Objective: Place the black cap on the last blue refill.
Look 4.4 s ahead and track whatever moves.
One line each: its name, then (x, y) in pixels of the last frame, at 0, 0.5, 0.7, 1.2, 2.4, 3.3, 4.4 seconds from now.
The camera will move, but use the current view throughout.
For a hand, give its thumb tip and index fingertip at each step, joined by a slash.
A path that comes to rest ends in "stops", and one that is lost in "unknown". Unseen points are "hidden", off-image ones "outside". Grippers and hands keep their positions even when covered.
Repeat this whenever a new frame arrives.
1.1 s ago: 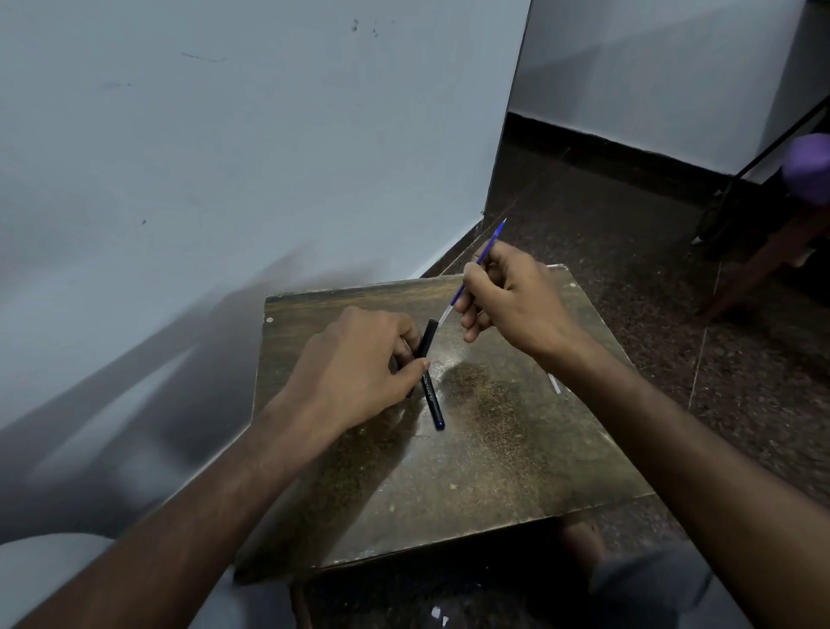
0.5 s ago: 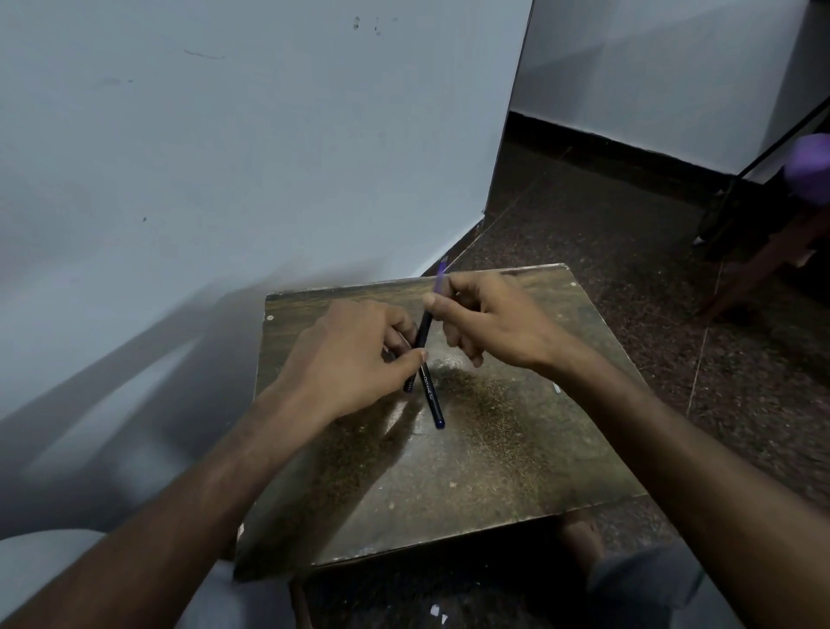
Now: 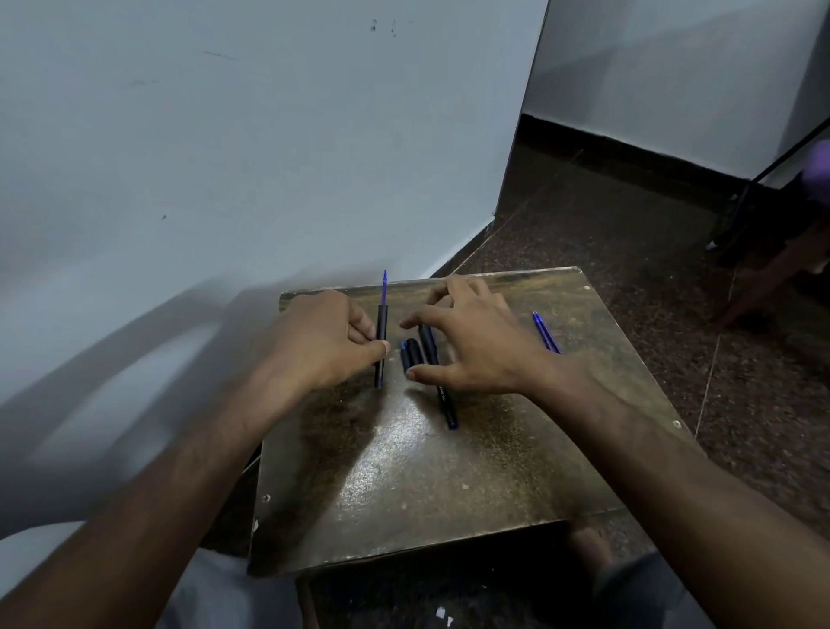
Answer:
black pen barrel: (380, 346) (378, 349) (389, 348) (423, 361) (429, 347) stops
blue pen refill: (384, 291) (385, 293) (399, 295) (443, 315) hidden hidden hidden
black pen grip with blue tip: (405, 358) (400, 337) (437, 280) (481, 260) (450, 291) (454, 309) (452, 311)
left hand: (388, 344)/(372, 344) (381, 346)/(366, 349) (396, 347)/(383, 346) (431, 365)/(415, 358) (427, 341)/(428, 342) (436, 355)/(434, 348) (435, 353)/(435, 349)
right hand: (406, 374)/(402, 323) (395, 357)/(393, 316) (432, 310)/(436, 262) (465, 285)/(485, 244) (448, 296)/(444, 290) (457, 286)/(451, 297) (451, 287)/(457, 295)

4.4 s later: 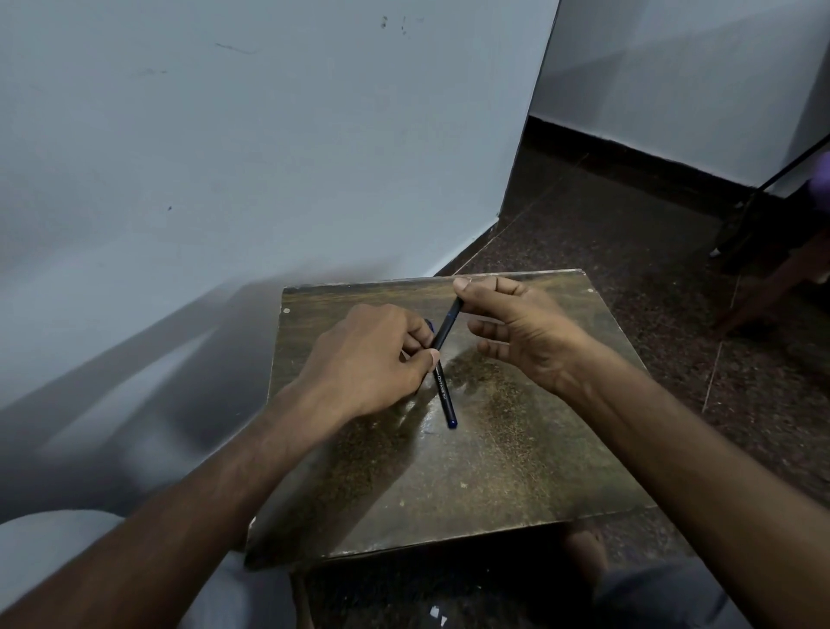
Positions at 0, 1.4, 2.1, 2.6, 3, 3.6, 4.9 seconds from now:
black pen barrel: (434, 348) (440, 345) (466, 365) (456, 383) (461, 380) (458, 385) (466, 384)
black pen grip with blue tip: (455, 309) (462, 287) (452, 306) (421, 332) (426, 335) hidden hidden
black pen cap: (417, 359) (417, 359) (407, 354) (388, 294) (411, 312) (423, 324) (449, 335)
left hand: (437, 351)/(436, 347) (438, 330)/(429, 352) (419, 361)/(408, 348) (387, 276)/(377, 278) (411, 294)/(399, 293) (426, 308)/(415, 307) (473, 431)/(433, 303)
right hand: (454, 285)/(460, 293) (445, 308)/(443, 325) (447, 324)/(447, 343) (424, 350)/(434, 367) (422, 349)/(435, 368) (417, 351)/(435, 369) (464, 347)/(475, 350)

